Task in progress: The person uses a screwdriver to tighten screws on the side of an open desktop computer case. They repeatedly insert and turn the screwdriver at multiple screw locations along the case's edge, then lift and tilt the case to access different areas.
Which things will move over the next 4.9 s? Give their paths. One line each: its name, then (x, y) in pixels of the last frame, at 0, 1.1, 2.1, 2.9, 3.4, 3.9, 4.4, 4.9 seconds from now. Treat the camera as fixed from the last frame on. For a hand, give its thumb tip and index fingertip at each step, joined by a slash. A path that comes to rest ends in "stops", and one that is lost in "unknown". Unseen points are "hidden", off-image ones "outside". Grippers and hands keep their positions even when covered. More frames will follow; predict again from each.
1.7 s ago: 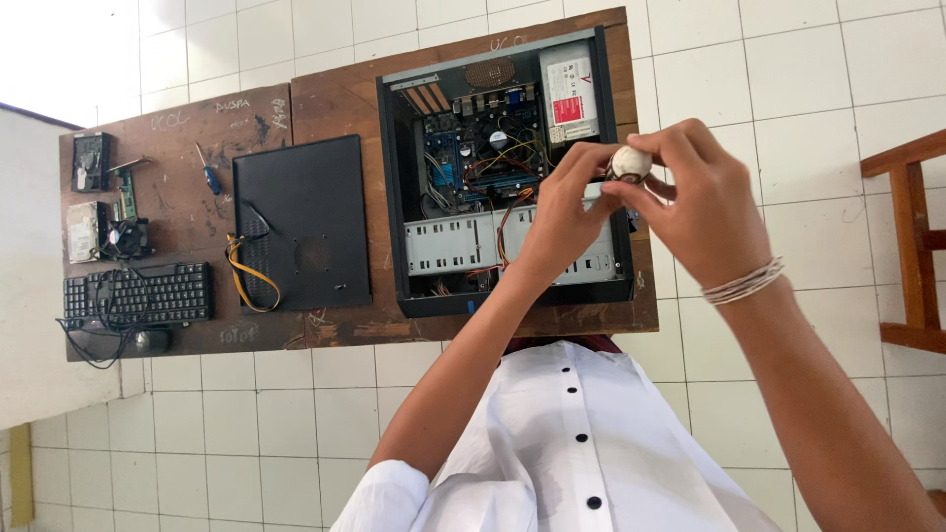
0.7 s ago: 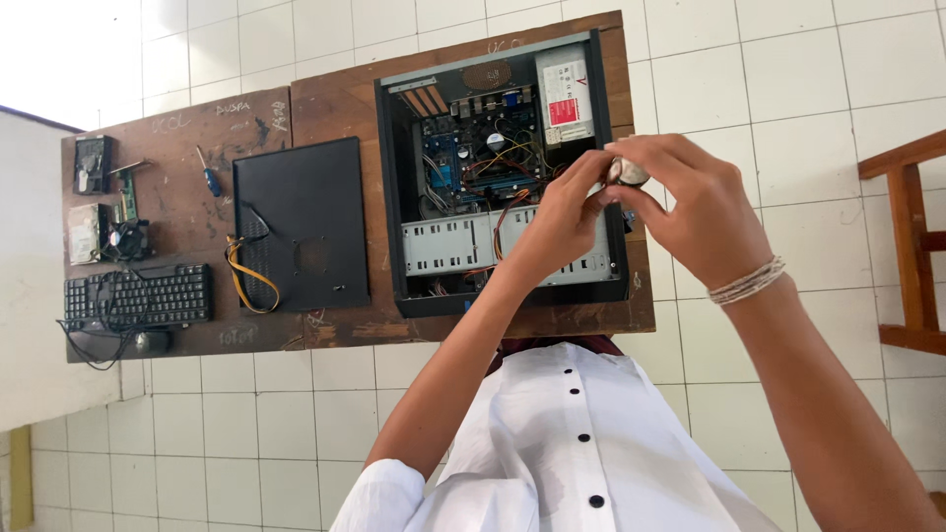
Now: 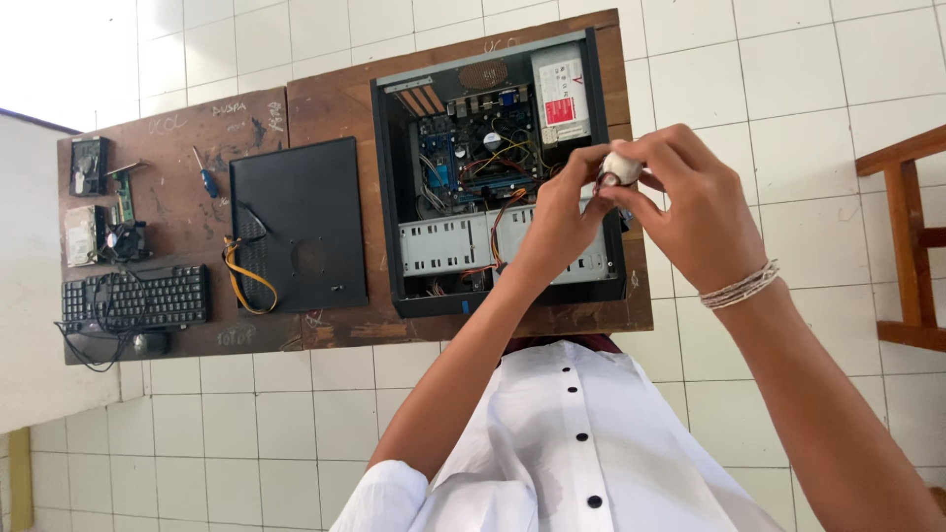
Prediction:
red and white flag-pattern screwdriver: (616, 171) (606, 162) (617, 182) (620, 173) (612, 169) (601, 172) (605, 169) (655, 169)
left hand: (617, 195)/(615, 153) (621, 197)/(609, 147) (597, 199)/(621, 164) (607, 204)/(602, 159) (596, 194)/(604, 150) (584, 197)/(601, 167) (592, 187)/(606, 159) (570, 217)/(582, 198)
right hand: (608, 190)/(617, 151) (599, 190)/(623, 152) (622, 204)/(598, 143) (597, 191)/(617, 155) (604, 190)/(606, 143) (591, 196)/(592, 152) (619, 195)/(606, 142) (654, 181)/(717, 134)

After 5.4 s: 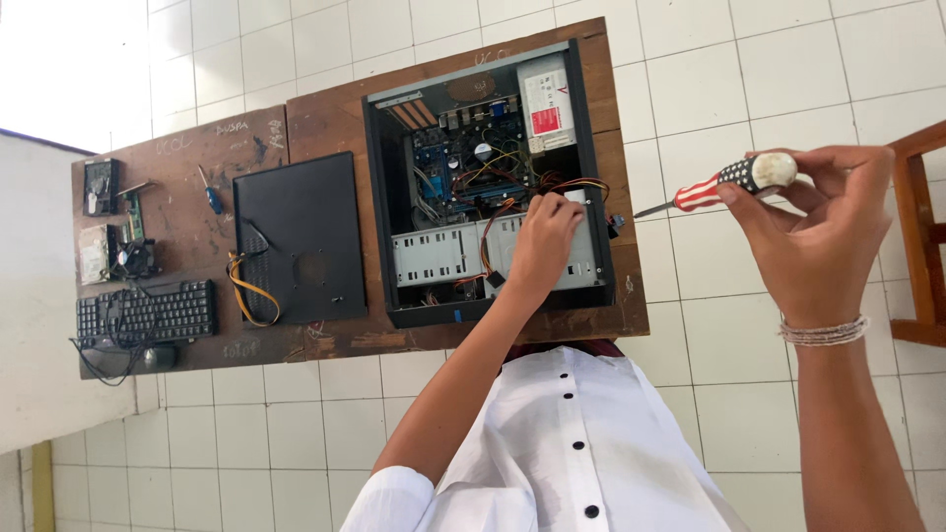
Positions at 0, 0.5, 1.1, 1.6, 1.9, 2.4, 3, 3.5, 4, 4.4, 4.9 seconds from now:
red and white flag-pattern screwdriver: (717, 189) (743, 229) (599, 253) (414, 290) (346, 310) (348, 322) (371, 315) (458, 306) (498, 307) (506, 317) (521, 317)
small metal screw: hidden hidden hidden hidden (335, 302) (320, 292) (296, 278) (385, 268) (415, 270) (419, 268) (442, 261)
left hand: (578, 217)/(580, 211) (528, 263)/(529, 261) (457, 313)/(461, 306) (325, 329)/(328, 327) (321, 314)/(326, 311) (345, 304)/(341, 297) (300, 286)/(307, 276) (391, 273)/(396, 260) (419, 273)/(422, 260) (426, 273)/(432, 261) (444, 266)/(454, 254)
right hand: (717, 188)/(809, 157) (804, 215)/(815, 201) (646, 231)/(648, 245) (446, 285)/(442, 289) (359, 320)/(366, 309) (360, 330)/(366, 323) (393, 326)/(386, 317) (492, 309)/(480, 297) (534, 313)/(519, 297) (541, 326)/(530, 311) (557, 327)/(544, 315)

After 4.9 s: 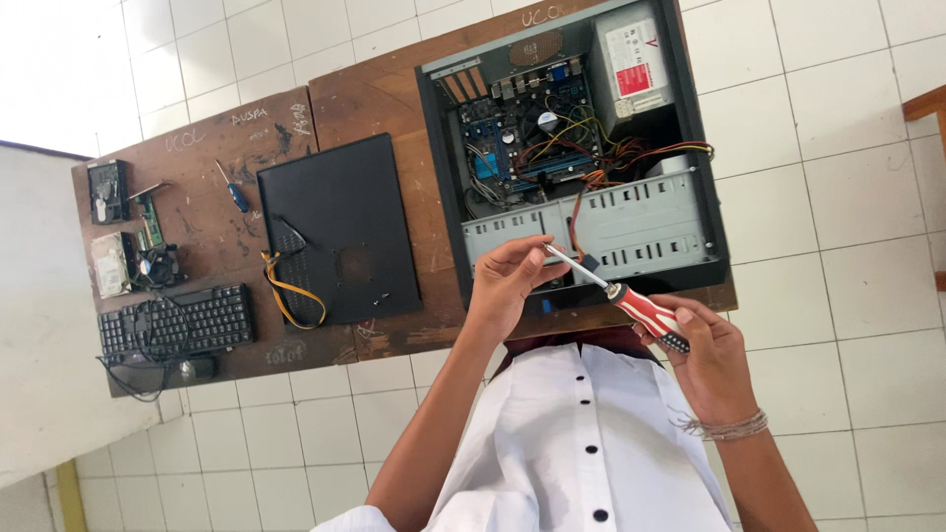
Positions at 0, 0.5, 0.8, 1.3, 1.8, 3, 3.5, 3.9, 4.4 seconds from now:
red and white flag-pattern screwdriver: (630, 301) (685, 279) (688, 280) (690, 288) (698, 291) (837, 222) (821, 180) (799, 181) (792, 179)
small metal screw: (545, 245) (598, 231) (598, 232) (601, 238) (616, 239) (716, 166) (707, 168) (699, 179) (698, 180)
left hand: (545, 251)/(551, 237) (597, 233)/(601, 220) (603, 239)/(601, 218) (601, 240)/(601, 229) (615, 239)/(617, 233) (696, 218)/(675, 160) stops
right hand: (679, 310)/(655, 297) (739, 282)/(708, 272) (745, 281)/(711, 270) (744, 292)/(713, 282) (755, 297)/(724, 285) (878, 233)/(888, 220) (835, 183)/(881, 161) (809, 182)/(843, 163) (794, 182)/(833, 158)

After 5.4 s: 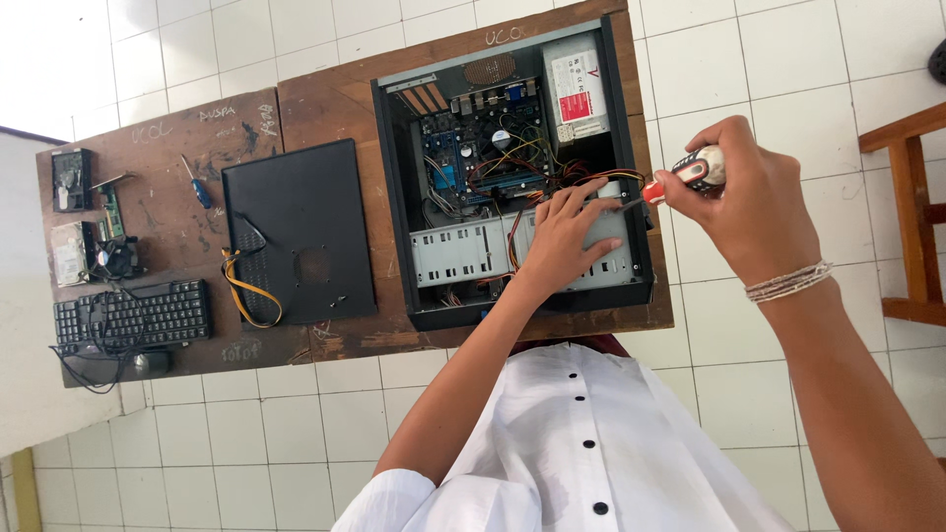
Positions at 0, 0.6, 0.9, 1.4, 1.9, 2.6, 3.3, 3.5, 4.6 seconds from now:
red and white flag-pattern screwdriver: (677, 180) (682, 173) (684, 172) (704, 179) (700, 182) (679, 194) (685, 186) (681, 188) (673, 186)
left hand: (618, 240)/(618, 208) (618, 241)/(615, 206) (617, 241)/(614, 205) (612, 218)/(612, 209) stops
right hand: (659, 181)/(699, 153) (665, 166)/(711, 143) (667, 165)/(713, 141) (701, 162)/(752, 147) (699, 165)/(745, 153) (675, 207)/(699, 173) (677, 188)/(714, 160) (672, 191)/(709, 161) (662, 192)/(697, 164)

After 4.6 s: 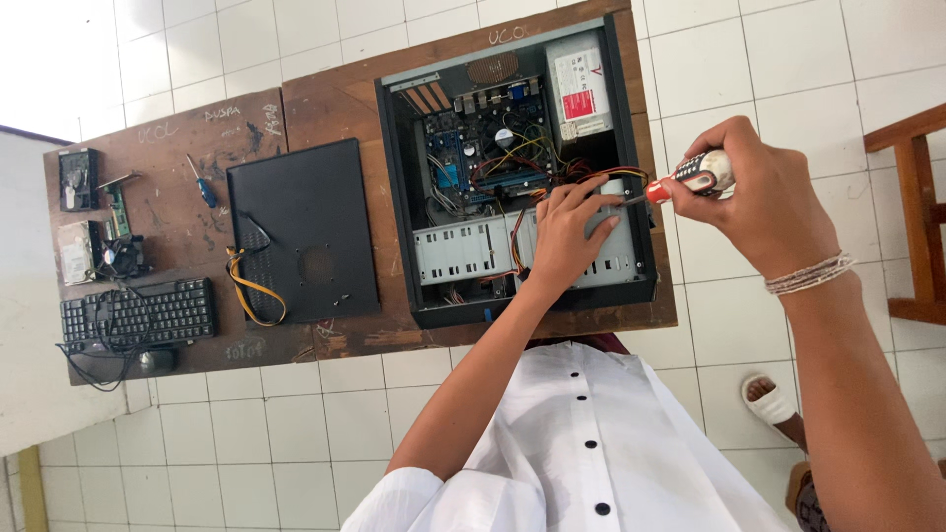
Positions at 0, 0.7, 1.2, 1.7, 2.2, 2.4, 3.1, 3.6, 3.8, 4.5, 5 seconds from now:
red and white flag-pattern screwdriver: (676, 183) (674, 189) (672, 191) (664, 177) (668, 181) (672, 181) (651, 182) (645, 185) (645, 182) (662, 179) (643, 181)
right hand: (665, 189)/(699, 161) (664, 197)/(696, 168) (660, 194)/(691, 167) (641, 182)/(667, 142) (673, 159)/(675, 150) (697, 186)/(689, 135) (656, 193)/(655, 159) (644, 194)/(640, 146) (622, 194)/(631, 161) (639, 170)/(670, 148) (647, 190)/(623, 141)

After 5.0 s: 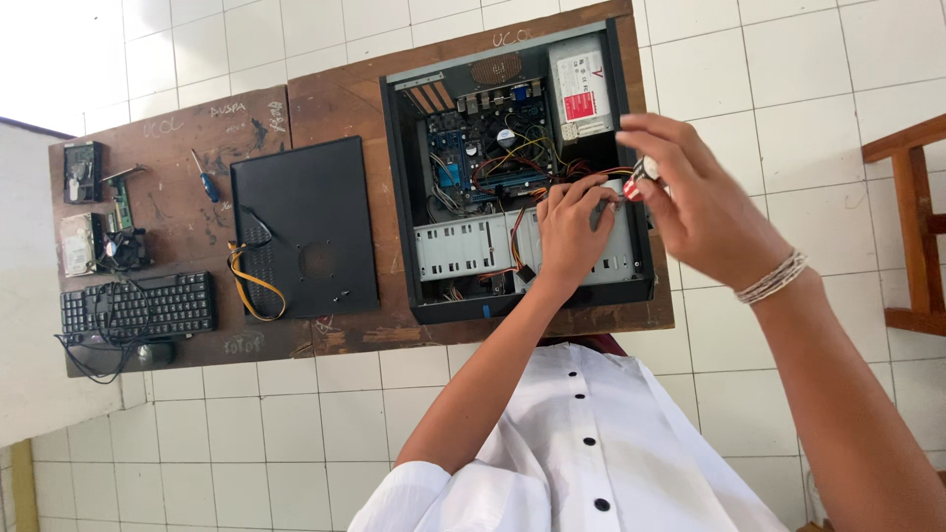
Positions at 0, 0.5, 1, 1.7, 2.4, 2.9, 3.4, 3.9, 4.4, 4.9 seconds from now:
red and white flag-pattern screwdriver: (640, 177) (666, 178) (648, 170) (649, 168) (660, 166) (643, 161) (662, 163) (652, 167) (648, 163) (644, 167)
left hand: (609, 206)/(613, 201) (610, 209)/(618, 203) (606, 215)/(614, 183) (656, 200)/(643, 138) (653, 186)/(655, 151) (658, 214)/(651, 146) (657, 193)/(663, 139) (620, 192)/(653, 153) (630, 175)/(648, 155) (626, 178)/(639, 159)
right hand: (644, 186)/(621, 138) (649, 168)/(672, 129) (614, 173)/(634, 134) (637, 175)/(647, 135) (631, 180)/(657, 140) (626, 180)/(664, 143) (646, 176)/(660, 130) (655, 182)/(653, 135) (660, 179)/(637, 134) (654, 191)/(631, 134)

